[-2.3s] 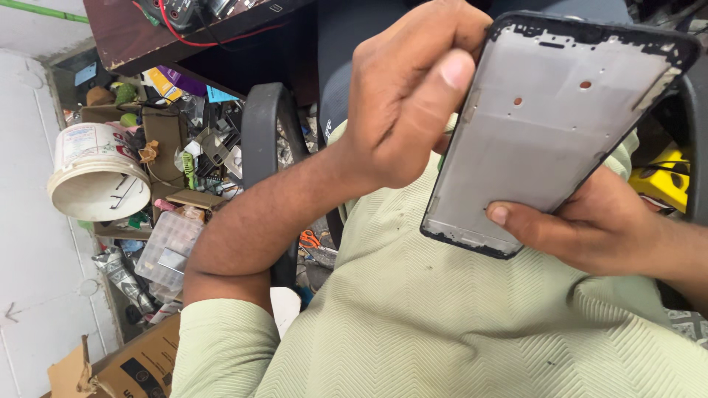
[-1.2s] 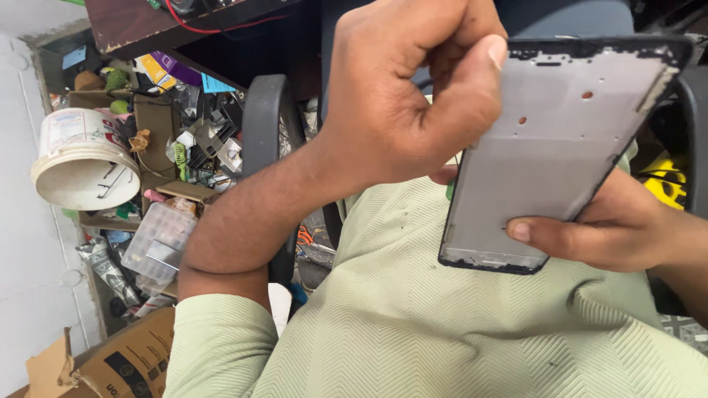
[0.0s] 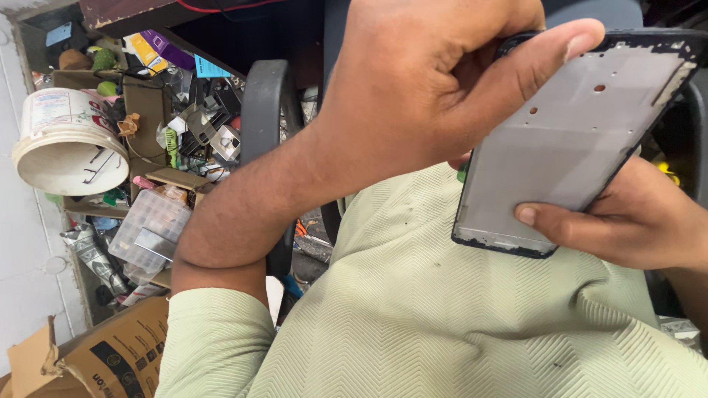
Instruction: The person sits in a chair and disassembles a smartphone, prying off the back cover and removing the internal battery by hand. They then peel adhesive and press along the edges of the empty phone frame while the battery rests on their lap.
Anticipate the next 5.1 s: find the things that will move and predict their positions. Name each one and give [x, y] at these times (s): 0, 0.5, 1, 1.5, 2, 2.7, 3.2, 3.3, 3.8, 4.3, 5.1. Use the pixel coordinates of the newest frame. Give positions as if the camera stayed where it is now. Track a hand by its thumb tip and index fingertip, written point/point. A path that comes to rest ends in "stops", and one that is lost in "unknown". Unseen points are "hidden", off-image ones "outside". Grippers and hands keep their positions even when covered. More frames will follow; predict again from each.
gray phone frame with black rim: [559, 149] [567, 138] [567, 139] [579, 130] [577, 134] [565, 140] [549, 172] [544, 176] [567, 201] [522, 190] [510, 136]
left hand: [585, 41]/[525, 62] [531, 38]/[543, 24] [515, 41]/[551, 20] [523, 36]/[568, 8] [541, 12]/[573, 24] outside/[521, 10] [535, 62]/[559, 45] [547, 69]/[563, 53] [614, 120]/[573, 112] [595, 93]/[473, 102] [546, 20]/[512, 52]
right hand: [525, 218]/[497, 181] [536, 213]/[515, 192] [537, 209]/[515, 186] [550, 209]/[525, 180] [542, 208]/[494, 160] [549, 213]/[502, 169] [538, 235]/[503, 201] [541, 237]/[511, 209] [549, 262]/[548, 260] [518, 247]/[514, 247] [618, 146]/[516, 142]

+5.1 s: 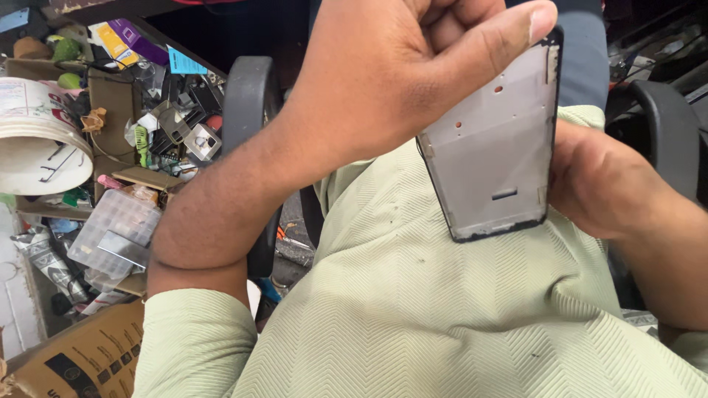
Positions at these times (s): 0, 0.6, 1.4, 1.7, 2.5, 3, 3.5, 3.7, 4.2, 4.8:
gray phone frame with black rim: [490, 138] [500, 190] [563, 65] [570, 47] [633, 95] [626, 134] [604, 139] [555, 151] [542, 165] [519, 133]
left hand: [527, 28]/[494, 57] [547, 131]/[502, 125] outside outside [518, 49]/outside [530, 82]/[524, 70] [553, 98]/[442, 98] [541, 109]/[404, 111] [580, 130]/[462, 128] [589, 162]/[572, 129]
right hand: [585, 150]/[493, 146] [512, 173]/[485, 176] [473, 248]/[443, 218] [479, 210]/[452, 180] outside/[659, 83] [701, 168]/[663, 85] [656, 158]/[623, 67] [618, 177]/[592, 107] [561, 184]/[539, 130] [529, 185]/[519, 174]

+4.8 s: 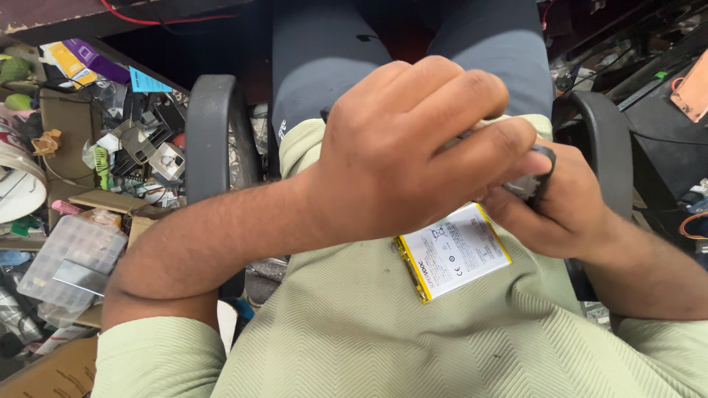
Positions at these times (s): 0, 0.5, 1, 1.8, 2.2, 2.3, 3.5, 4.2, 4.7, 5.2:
gray phone frame with black rim: [470, 142] [459, 141] [491, 167] [457, 88] [458, 96] [454, 94] [422, 108] [446, 112] [415, 102] [478, 115]
left hand: [528, 165]/[509, 136] [514, 185]/[507, 144] [504, 153]/[500, 142] [475, 164]/[495, 147] [490, 176]/[503, 176] [478, 174]/[492, 167] [457, 141]/[471, 157] [459, 159]/[452, 160] [461, 205]/[481, 192] [437, 225]/[428, 201]
right hand: [486, 190]/[476, 179] [481, 187]/[483, 166] [473, 179]/[474, 153] [468, 163]/[483, 84] [484, 175]/[490, 100] [487, 168]/[484, 98] [454, 187]/[460, 104] [462, 168]/[471, 94] [466, 178]/[470, 114] [516, 139]/[502, 94]

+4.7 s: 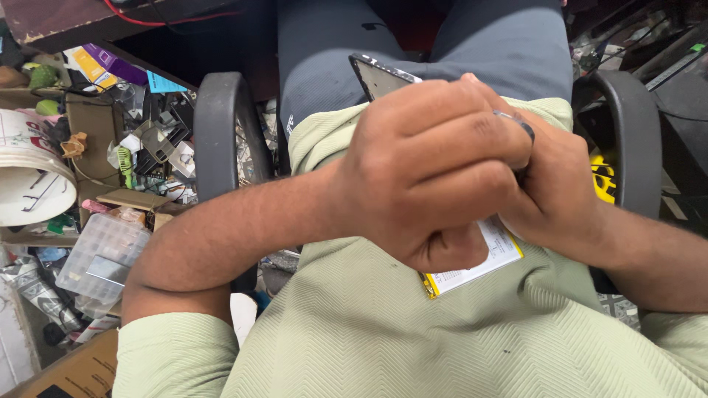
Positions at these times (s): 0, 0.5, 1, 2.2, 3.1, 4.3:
gray phone frame with black rim: [415, 91] [484, 101] [468, 138] [473, 131] [519, 151] [423, 106]
left hand: [463, 197]/[482, 183] [435, 217]/[425, 193] unknown
right hand: [472, 168]/[475, 101] [524, 125]/[510, 78] [518, 158]/[495, 124] [506, 170]/[485, 104] [488, 167]/[484, 156] [422, 155]/[433, 75]

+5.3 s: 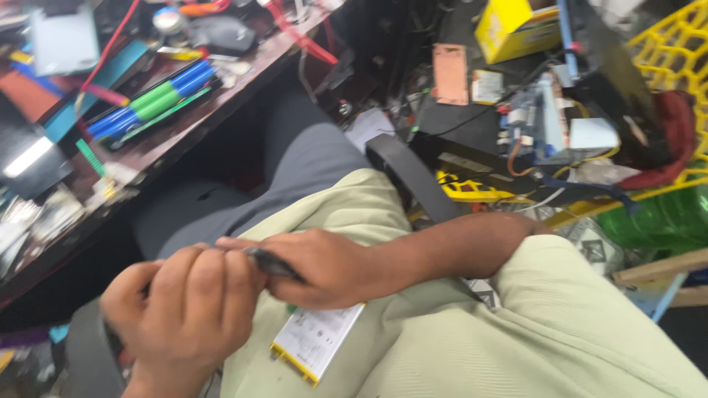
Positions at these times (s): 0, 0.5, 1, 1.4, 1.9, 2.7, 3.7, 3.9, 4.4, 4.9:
gray phone frame with black rim: [252, 259] [251, 254] [257, 270] [261, 254] [287, 253] [274, 233] [245, 242] [246, 236] [278, 210] [298, 214]
left hand: [244, 250]/[233, 256] [258, 243]/[257, 237] [244, 244]/[252, 245] [231, 257]/[241, 258] [140, 236]/[125, 218] [226, 270]/[210, 238] [194, 277]/[171, 252] [191, 276]/[164, 254] [237, 268]/[210, 247] [241, 278]/[230, 249]
right hand: [279, 285]/[241, 246] [308, 266]/[305, 255] [315, 265]/[312, 271] [316, 253]/[295, 240] [327, 232]/[288, 211] [366, 151]/[304, 172] [351, 203]/[287, 157] [343, 181]/[311, 152] [334, 164]/[334, 165] [346, 162]/[349, 160]

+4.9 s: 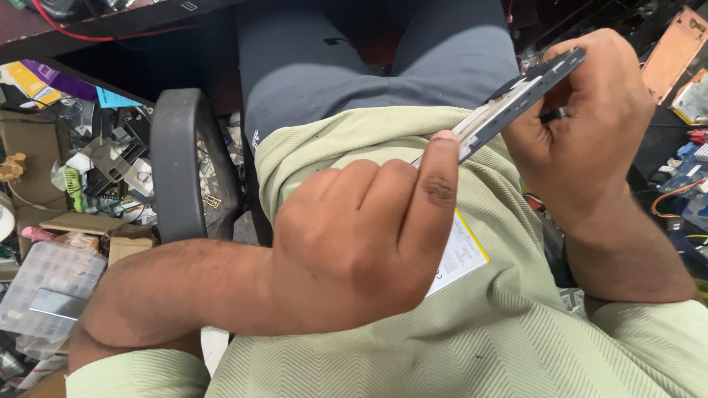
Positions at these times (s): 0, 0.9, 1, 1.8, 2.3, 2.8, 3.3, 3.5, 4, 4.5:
gray phone frame with black rim: [481, 124] [488, 117] [488, 114] [452, 73] [432, 47] [481, 98] [495, 136] [496, 145] [475, 147] [455, 96]
left hand: [415, 165]/[439, 125] [434, 152]/[437, 108] [434, 150]/[435, 106] [405, 115]/[406, 61] [377, 64]/[360, 39] [462, 117]/[430, 32] [418, 141]/[431, 95] [385, 126]/[397, 104] [380, 106]/[399, 107] [375, 120]/[405, 120]
right hand: [544, 94]/[553, 93] [569, 86]/[582, 98] [574, 90]/[581, 97] [633, 110]/[624, 112] [625, 80]/[612, 68] [521, 106]/[511, 76] [500, 144]/[512, 127] [498, 148]/[508, 129] [474, 144]/[486, 125] [479, 135]/[496, 113]

